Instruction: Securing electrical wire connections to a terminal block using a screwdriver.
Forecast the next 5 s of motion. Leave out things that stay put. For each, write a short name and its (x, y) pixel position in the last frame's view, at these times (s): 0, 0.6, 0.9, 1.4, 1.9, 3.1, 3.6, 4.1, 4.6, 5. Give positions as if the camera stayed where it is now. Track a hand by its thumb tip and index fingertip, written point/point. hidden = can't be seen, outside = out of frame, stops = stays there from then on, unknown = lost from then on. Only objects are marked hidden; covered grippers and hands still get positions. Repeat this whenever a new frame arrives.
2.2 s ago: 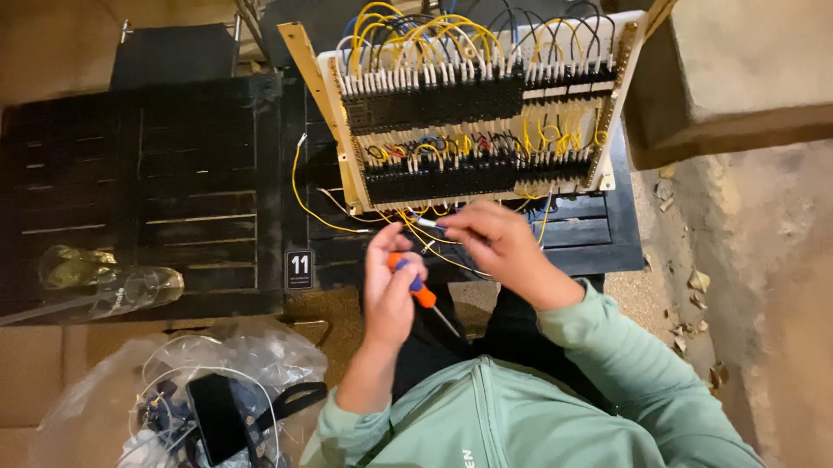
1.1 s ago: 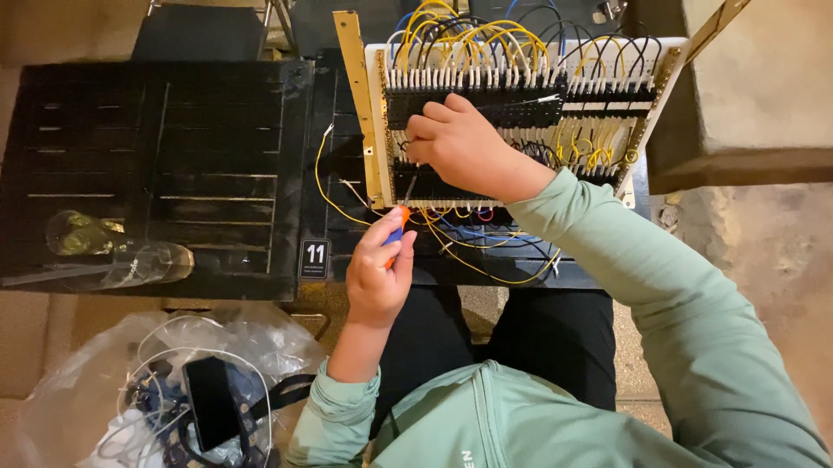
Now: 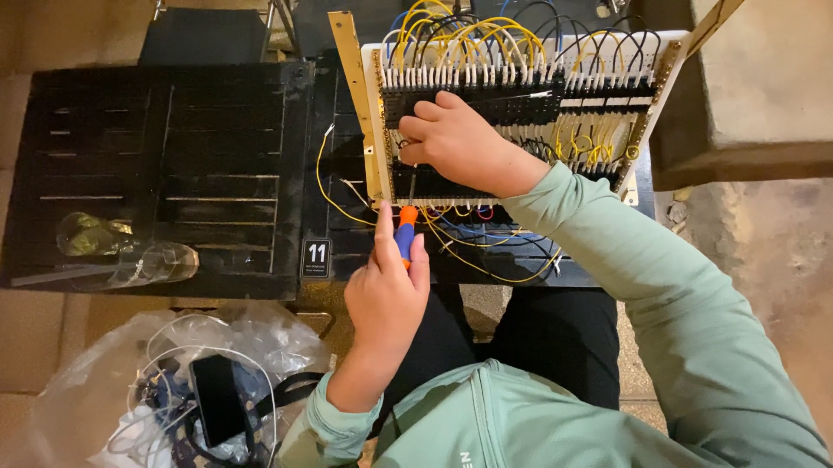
orange and blue screwdriver: (409, 217) (404, 215) (406, 212) (406, 214) (409, 214) (412, 202) (419, 206) (413, 206) (422, 209) (477, 223)
black wire with white ends: (501, 100) (500, 102) (503, 104) (504, 105) (500, 105) (495, 102) (507, 93) (436, 116) (471, 143) (466, 125)
left hand: (418, 238)/(383, 201) (416, 242)/(372, 196) (419, 234)/(377, 196) (412, 234)/(379, 194) (417, 243)/(407, 202) (419, 218)/(423, 206) (424, 221)/(419, 193) (416, 236)/(416, 206) (429, 232)/(423, 213) (495, 255)/(481, 239)
right hand: (397, 148)/(418, 153) (405, 154)/(413, 156) (404, 158)/(411, 158) (405, 160)/(417, 160) (405, 155)/(417, 155) (404, 150)/(406, 147) (437, 127)/(436, 119) (492, 117)/(482, 93) (528, 190)/(518, 185) (513, 162)/(516, 148)

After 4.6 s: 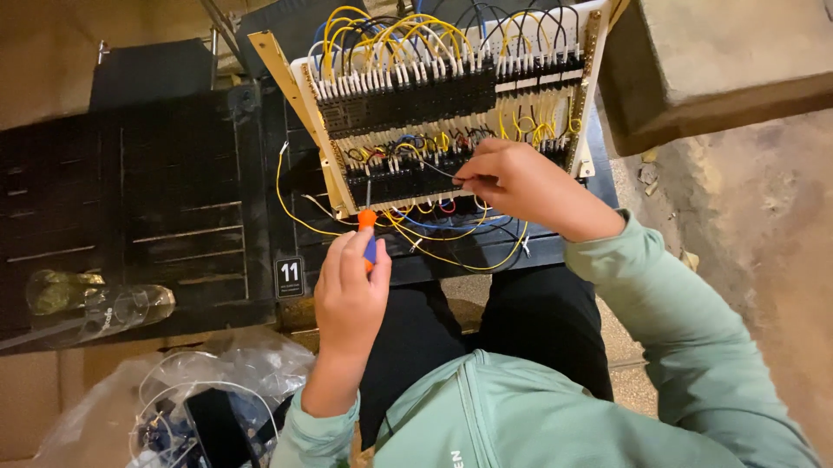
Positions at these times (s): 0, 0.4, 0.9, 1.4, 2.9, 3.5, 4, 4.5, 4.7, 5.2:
orange and blue screwdriver: (367, 222) (421, 228) (456, 211) (460, 208) (462, 207) (464, 204) stops
black wire with white ends: (406, 149) (404, 131) stops
left hand: (379, 243)/(368, 226) (445, 257)/(426, 244) (473, 242)/(466, 227) (491, 231)/(472, 209) (480, 231)/(457, 197) (481, 232)/(456, 190) (482, 229)/(456, 192) (477, 234)/(448, 189) (484, 229)/(443, 188) (496, 233)/(459, 193)
right hand: (469, 187)/(460, 184) (457, 160)/(458, 146) (453, 149)/(454, 142) (454, 152)/(454, 144) (462, 153)/(455, 144) (457, 152)/(454, 148) stops

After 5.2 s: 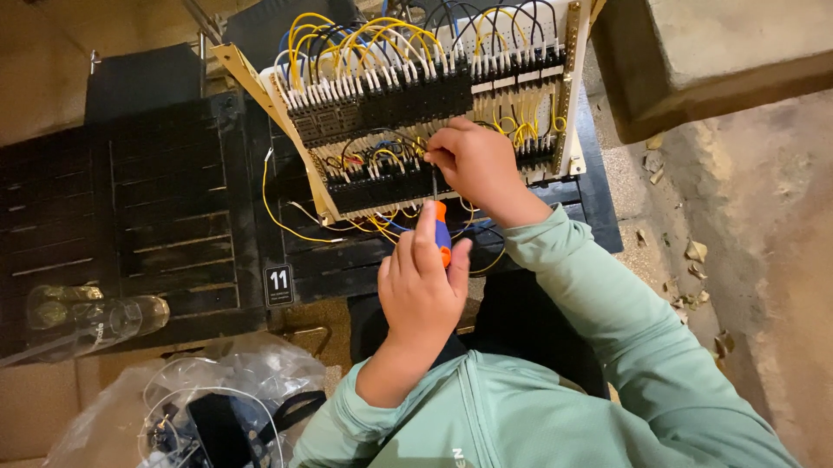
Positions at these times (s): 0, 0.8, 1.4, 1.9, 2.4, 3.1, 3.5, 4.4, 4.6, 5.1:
orange and blue screwdriver: (439, 213) (431, 221) (430, 222) (433, 216) (430, 218) (413, 347) (399, 340) (418, 286) (407, 290) (404, 304)
yellow wire with white ends: (272, 217) (272, 217) (272, 217) (272, 217) (272, 217) (272, 217) (263, 231) (472, 274) (473, 261) (470, 192)
left hand: (468, 241)/(428, 202) (448, 241)/(459, 206) (453, 235)/(446, 199) (456, 236)/(472, 202) (449, 237)/(464, 212) (384, 332)/(383, 315) (376, 318)/(378, 302) (439, 285)/(431, 264) (431, 284)/(426, 283) (429, 253)/(433, 250)
right hand: (434, 157)/(435, 155) (436, 154)/(432, 152) (437, 157)/(434, 154) (438, 160)/(434, 153) (437, 159)/(433, 153) (352, 254)/(342, 246) (322, 252)/(319, 247) (512, 287)/(509, 288) (550, 265)/(542, 263) (482, 274)/(480, 249)

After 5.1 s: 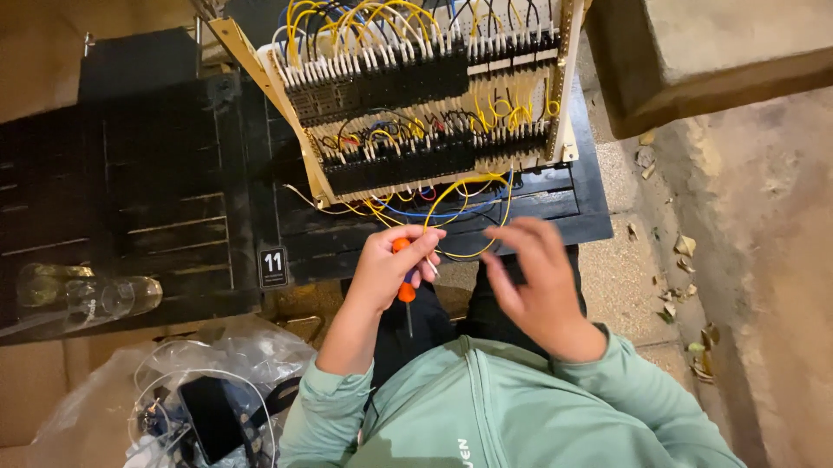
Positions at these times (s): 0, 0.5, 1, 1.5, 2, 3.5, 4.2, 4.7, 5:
orange and blue screwdriver: (406, 287) (398, 241) (317, 227) (324, 219) (338, 213) (329, 215) (328, 212) (329, 209) (336, 197)
yellow wire with white ends: (476, 178) (440, 178) (418, 135) (405, 142) (407, 147) (412, 166) (412, 151) stops
left hand: (433, 236)/(437, 235) (429, 235)/(401, 191) (330, 251)/(310, 244) (345, 247)/(330, 245) (361, 240)/(363, 220) (341, 234)/(312, 204) (340, 224)/(313, 205) (350, 226)/(349, 194) (350, 221)/(332, 190)
right hand: (487, 258)/(487, 231) (432, 265)/(429, 235) (363, 169)/(356, 162) (356, 167)/(349, 167) (356, 156)/(348, 153) (349, 159)/(343, 159) stops

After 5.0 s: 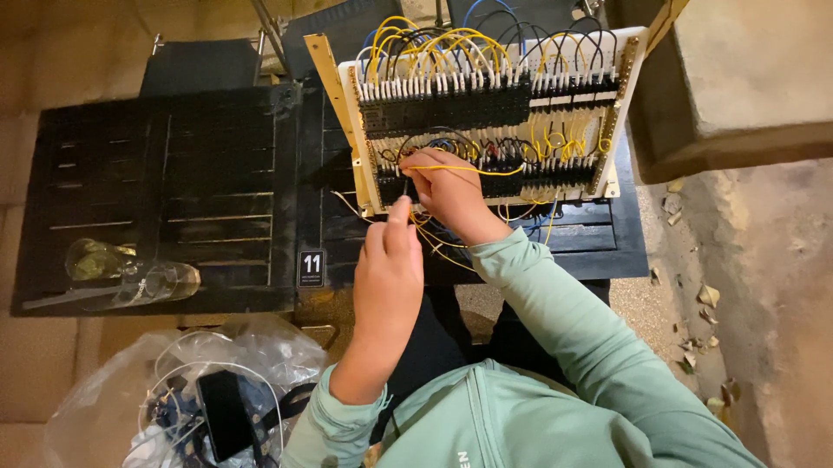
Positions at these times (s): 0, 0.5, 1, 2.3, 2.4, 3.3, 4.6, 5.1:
orange and blue screwdriver: (405, 203) (418, 220) (485, 222) (515, 210) stops
yellow wire with white ends: (469, 169) (469, 168) (464, 159) (448, 124) (449, 124) (449, 129) (449, 123) (446, 129)
left hand: (414, 226)/(404, 196) (439, 237)/(425, 220) (498, 256)/(485, 239) (534, 245)/(525, 207) (535, 245)/(526, 206) (534, 243)/(525, 204) (528, 237)/(500, 197) (533, 236)/(485, 190)
right hand: (410, 173)/(403, 167) (516, 207)/(519, 195) (516, 171)/(514, 168) (500, 153)/(499, 146) (499, 155)/(498, 148) (500, 160)/(501, 151) (499, 159)/(501, 156) (497, 160)/(502, 161)

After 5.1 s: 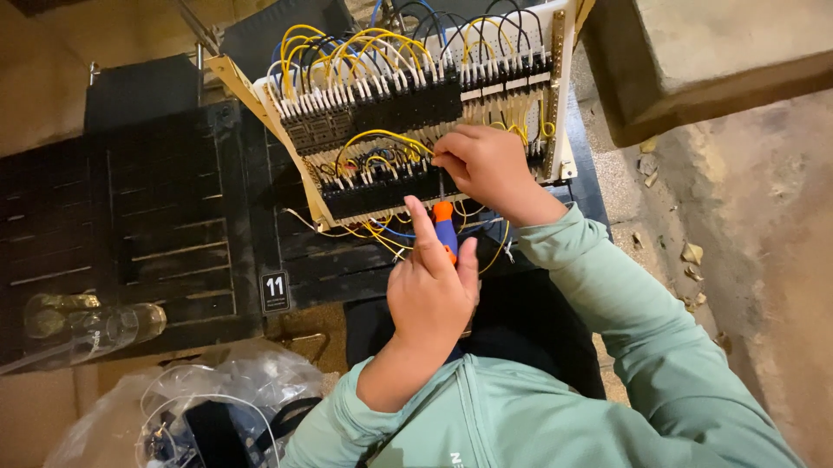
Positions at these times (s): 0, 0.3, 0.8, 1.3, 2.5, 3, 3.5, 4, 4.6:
orange and blue screwdriver: (444, 214) (443, 217) (439, 219) (442, 212) (453, 220) (434, 304) (376, 331) (384, 327) (387, 326)
yellow wire with white ends: (380, 131) (379, 137) (378, 122) (379, 121) (374, 122) (382, 115) stops
left hand: (472, 239)/(411, 200) (465, 242)/(459, 201) (465, 239)/(453, 203) (465, 243)/(485, 202) (478, 243)/(481, 230) (436, 320)/(423, 303) (330, 325)/(341, 323) (346, 321)/(354, 318) (353, 321)/(359, 318)
right hand: (437, 156)/(442, 157) (438, 158)/(442, 160) (439, 157)/(442, 152) (440, 156)/(443, 152) (433, 152)/(433, 143) (437, 146)/(438, 141) (392, 256)/(397, 254) (389, 251)/(385, 250) (424, 245)/(416, 252)

